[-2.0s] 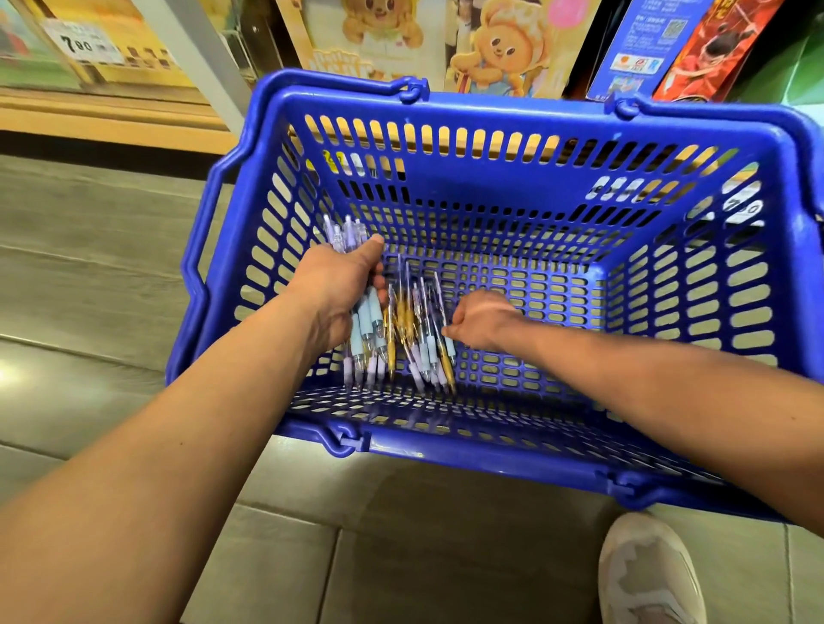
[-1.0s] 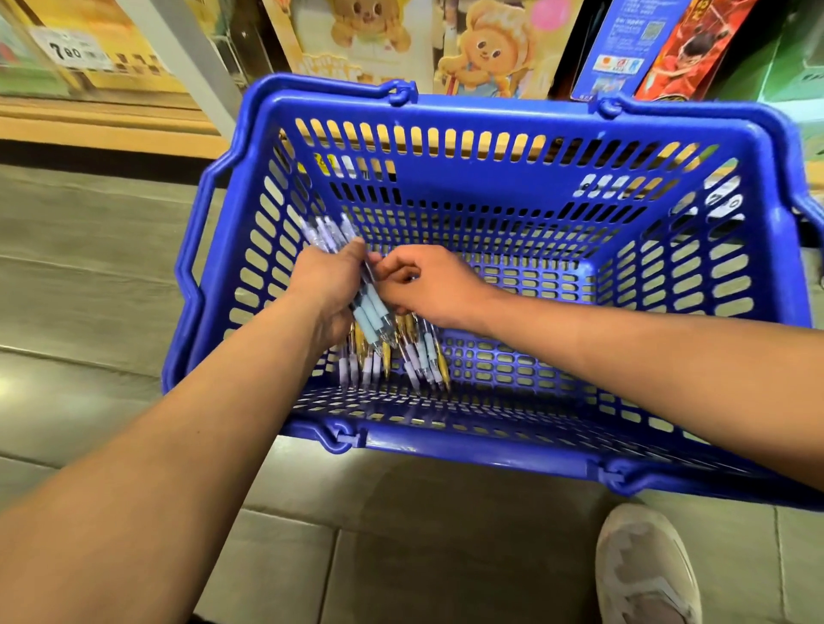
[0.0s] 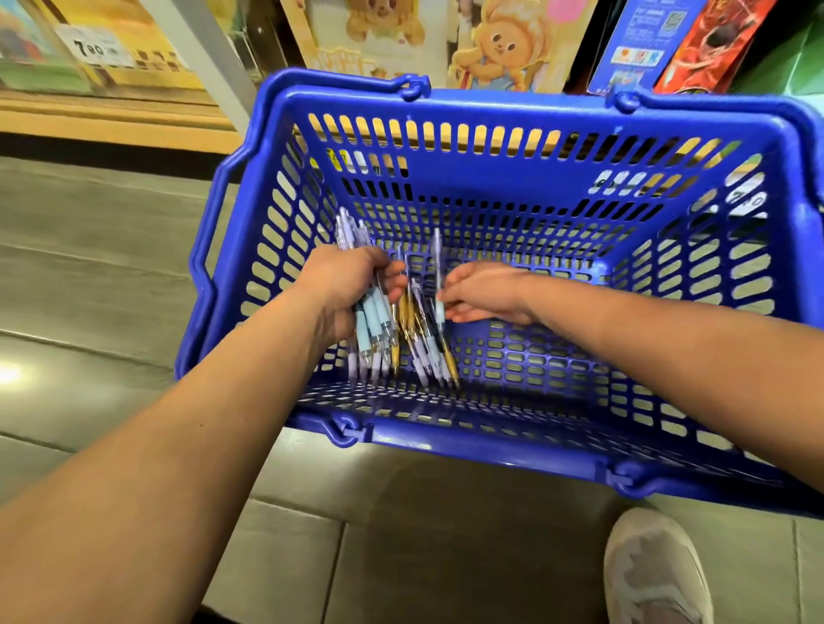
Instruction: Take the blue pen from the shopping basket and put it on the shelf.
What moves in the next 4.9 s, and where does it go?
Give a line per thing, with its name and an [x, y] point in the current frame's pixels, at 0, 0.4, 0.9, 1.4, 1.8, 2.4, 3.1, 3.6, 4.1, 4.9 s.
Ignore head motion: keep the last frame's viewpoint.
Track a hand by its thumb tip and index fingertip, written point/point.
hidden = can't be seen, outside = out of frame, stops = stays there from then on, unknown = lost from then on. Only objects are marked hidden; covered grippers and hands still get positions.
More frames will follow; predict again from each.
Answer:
bunch of blue pens: [364, 286] [364, 278] [357, 267] [333, 273] [347, 278] [367, 266] hidden hidden hidden hidden
blue pen: [439, 283] [393, 267] hidden hidden hidden hidden hidden hidden hidden hidden
blue pen: hidden hidden [428, 339] [422, 318] [469, 304] [457, 295] hidden hidden hidden hidden
left hand: [384, 262]/[390, 265] [379, 241]/[387, 257] [384, 237]/[382, 249] [365, 244]/[362, 254] [378, 247]/[376, 252] [405, 244]/[400, 250] unknown
right hand: [436, 298]/[438, 300] [392, 280]/[393, 284] [418, 293]/[420, 302] [424, 334]/[444, 336] [458, 296]/[463, 298] [440, 278]/[434, 279] outside unknown

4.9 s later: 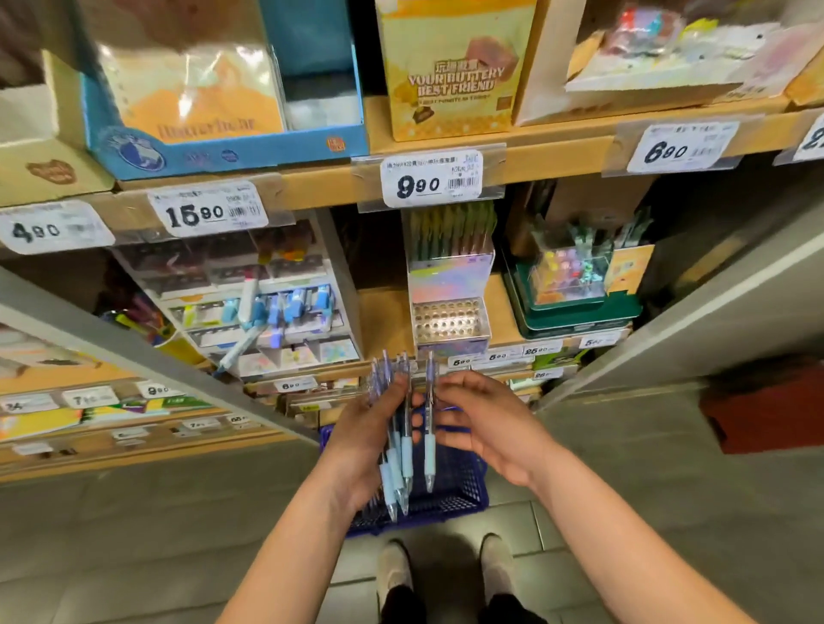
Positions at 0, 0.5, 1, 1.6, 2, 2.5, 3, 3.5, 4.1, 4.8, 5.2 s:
bunch of blue pens: [393, 437] [386, 383] [389, 374] [394, 365] [399, 365] [398, 366] [398, 370] stops
blue pen: [430, 422] [430, 330] [421, 289] [415, 302] [415, 300] [415, 300] [415, 300] [415, 300] [415, 300] hidden hidden
blue pen: hidden hidden hidden hidden [411, 355] [417, 329] [433, 281] [425, 300] [426, 297] hidden hidden
blue pen: hidden hidden hidden hidden hidden hidden hidden hidden [411, 350] [422, 298] [418, 309]
left hand: [408, 379]/[427, 393] [396, 342]/[406, 351] [399, 334]/[405, 339] [407, 331]/[413, 332] [406, 327]/[423, 332] [406, 329]/[418, 336] [405, 333]/[412, 338] [410, 337]/[415, 340] [414, 343]/[423, 344] [404, 346]/[410, 341] [403, 339]/[411, 335]
right hand: [435, 387]/[431, 388] [445, 320]/[437, 321] [431, 284]/[432, 284] [420, 299]/[424, 303] [411, 318]/[406, 326] [425, 315]/[420, 310] [442, 276]/[443, 274] [427, 299]/[432, 302] [411, 324]/[411, 318] [426, 296]/[428, 286] [418, 311]/[424, 307]

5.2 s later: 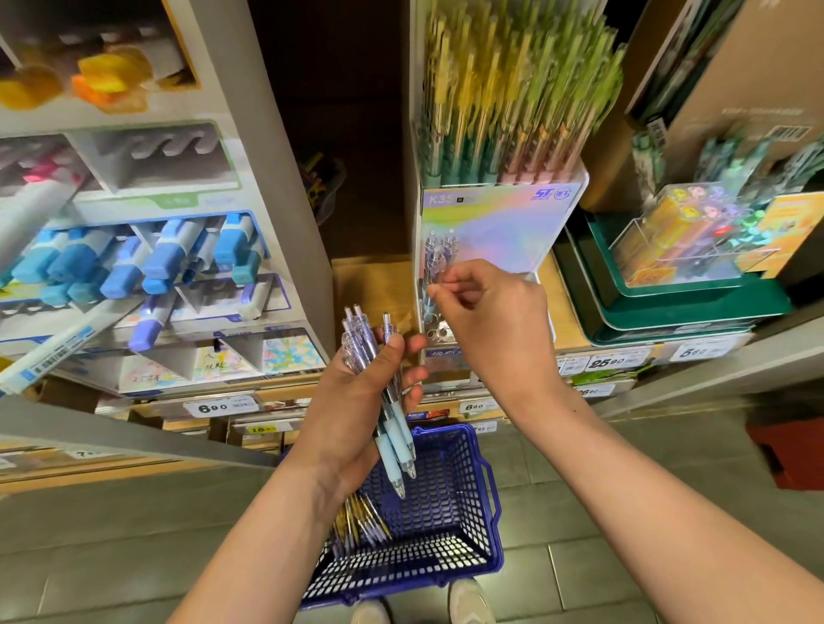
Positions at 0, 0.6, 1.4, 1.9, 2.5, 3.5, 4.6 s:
bunch of blue pens: [382, 400] [388, 401] [396, 405] [398, 401] [390, 412] [382, 420] [397, 425]
blue pen: hidden [409, 381] [462, 257] [446, 278] hidden hidden hidden
blue pen: hidden hidden hidden hidden [422, 374] [449, 281] hidden
left hand: [402, 338]/[415, 332] [398, 329]/[429, 346] [416, 347]/[429, 344] [423, 347]/[427, 346] [419, 356]/[438, 361] [402, 365]/[419, 357] [429, 360]/[441, 359]
right hand: [430, 288]/[441, 283] [414, 334]/[409, 324] [479, 245]/[477, 234] [442, 303]/[450, 309] [424, 333]/[432, 316] [457, 270]/[466, 241] [431, 340]/[431, 352]

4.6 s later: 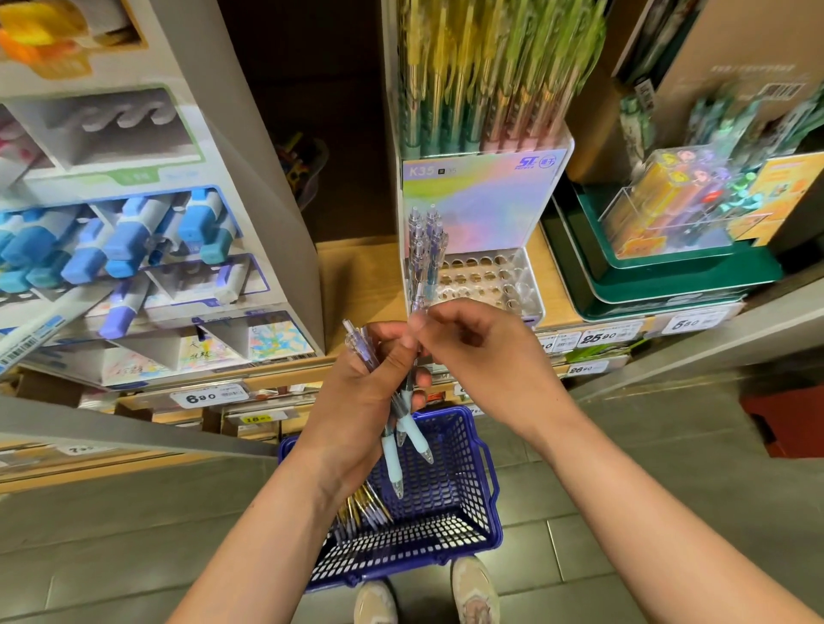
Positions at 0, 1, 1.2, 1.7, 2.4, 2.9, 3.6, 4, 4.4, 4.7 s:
blue pen: [411, 373] [440, 272] [437, 282] hidden hidden hidden hidden hidden hidden hidden
blue pen: hidden hidden hidden [411, 379] [461, 264] [424, 294] hidden hidden hidden hidden
blue pen: hidden hidden hidden [397, 420] [382, 412] [390, 401] [418, 369] [492, 256] [445, 282] [439, 291]
left hand: [416, 339]/[429, 338] [394, 337]/[405, 345] [405, 334]/[419, 341] [423, 346]/[427, 353] [383, 332]/[412, 340] [384, 352]/[389, 351] [424, 344]/[431, 332] [419, 359]/[416, 346] [424, 361]/[416, 344] [398, 350]/[410, 343]
right hand: [416, 317]/[418, 330] [448, 261]/[451, 254] [440, 270]/[448, 269] [409, 311]/[416, 340] [469, 257]/[483, 244] [424, 291]/[427, 275] [429, 325]/[425, 318] [521, 233]/[512, 224] [456, 273]/[454, 258] [446, 289]/[448, 278]

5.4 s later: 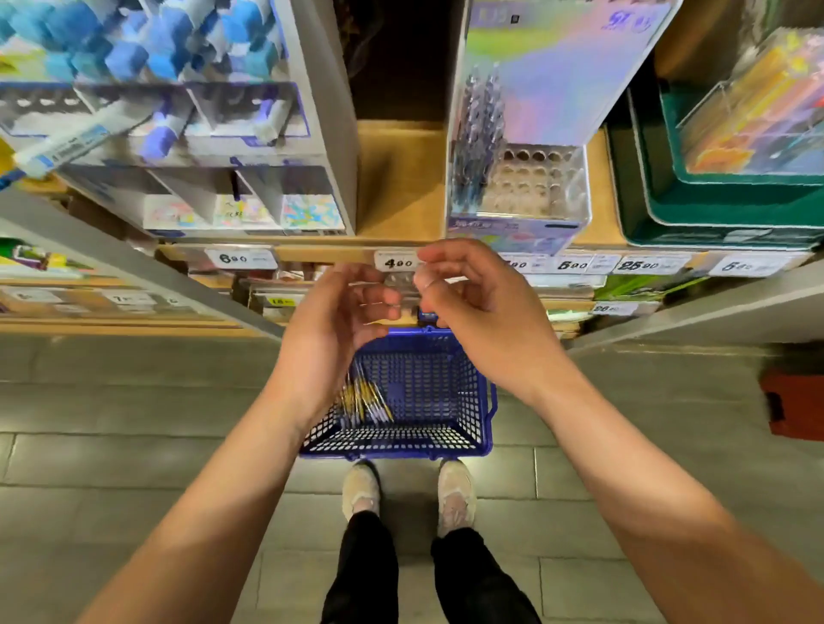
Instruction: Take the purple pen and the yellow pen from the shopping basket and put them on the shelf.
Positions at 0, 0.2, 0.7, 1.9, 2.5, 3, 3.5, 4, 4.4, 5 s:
yellow pen: hidden hidden [355, 423] [387, 397] [333, 392] [331, 393] hidden hidden hidden hidden
yellow pen: hidden hidden hidden hidden hidden [386, 377] [339, 393] hidden hidden hidden
yellow pen: hidden hidden hidden hidden hidden hidden hidden [362, 382] [348, 385] [345, 394]
left hand: [344, 268]/[376, 283] [289, 333]/[326, 343] [323, 408]/[331, 411] [336, 388]/[343, 392] [335, 379]/[340, 376] [335, 382]/[340, 382] [340, 374]/[348, 380] [339, 383]/[340, 387] [338, 382]/[344, 382] [340, 373]/[342, 380]
right hand: [414, 281]/[409, 264] [367, 339]/[364, 324] [362, 406]/[362, 401] [389, 399]/[395, 403] [354, 396]/[355, 396] [385, 384]/[388, 384] [344, 398]/[339, 397] [366, 392]/[373, 390] [353, 402]/[354, 400] [363, 403]/[364, 404]

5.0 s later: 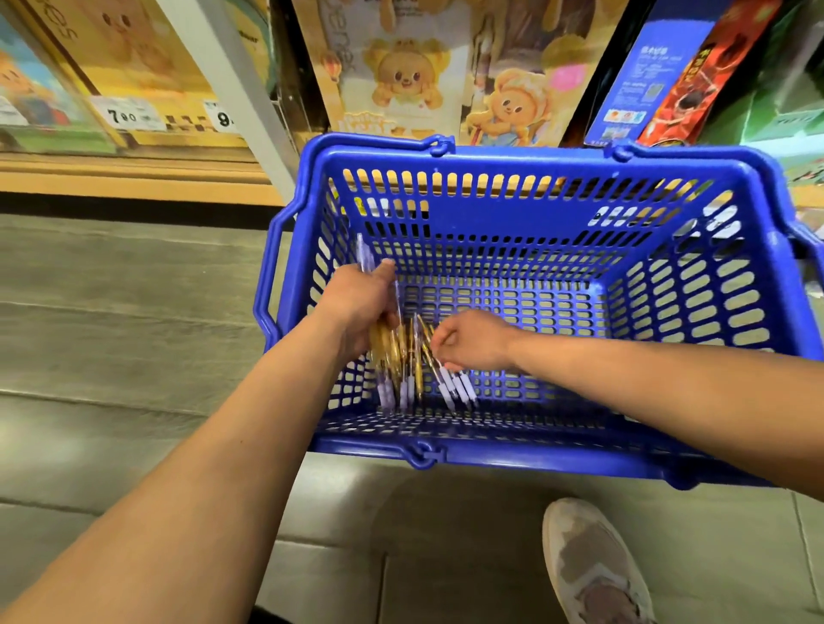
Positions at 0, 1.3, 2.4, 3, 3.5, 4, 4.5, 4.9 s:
yellow pen: [418, 358] [406, 306] hidden hidden hidden hidden hidden hidden
yellow pen: hidden hidden [403, 325] [415, 303] hidden hidden hidden hidden
yellow pen: hidden hidden hidden hidden [397, 361] [398, 351] [414, 292] hidden
bunch of yellow pens: [375, 313] [391, 312] [366, 317] [395, 310] [368, 304] [366, 312] [380, 308] [376, 301]
left hand: [390, 266]/[394, 281] [413, 260]/[403, 271] [388, 290]/[389, 293] [428, 274]/[422, 287] [400, 255]/[397, 278] [386, 264]/[394, 274] [410, 244]/[393, 284] [401, 263]/[392, 274]
right hand: [430, 352]/[430, 356] [402, 295]/[399, 300] [399, 336]/[414, 338] [417, 333]/[416, 332] [396, 344]/[412, 350] [396, 348]/[399, 353] [413, 314]/[413, 322] [401, 298]/[403, 319]

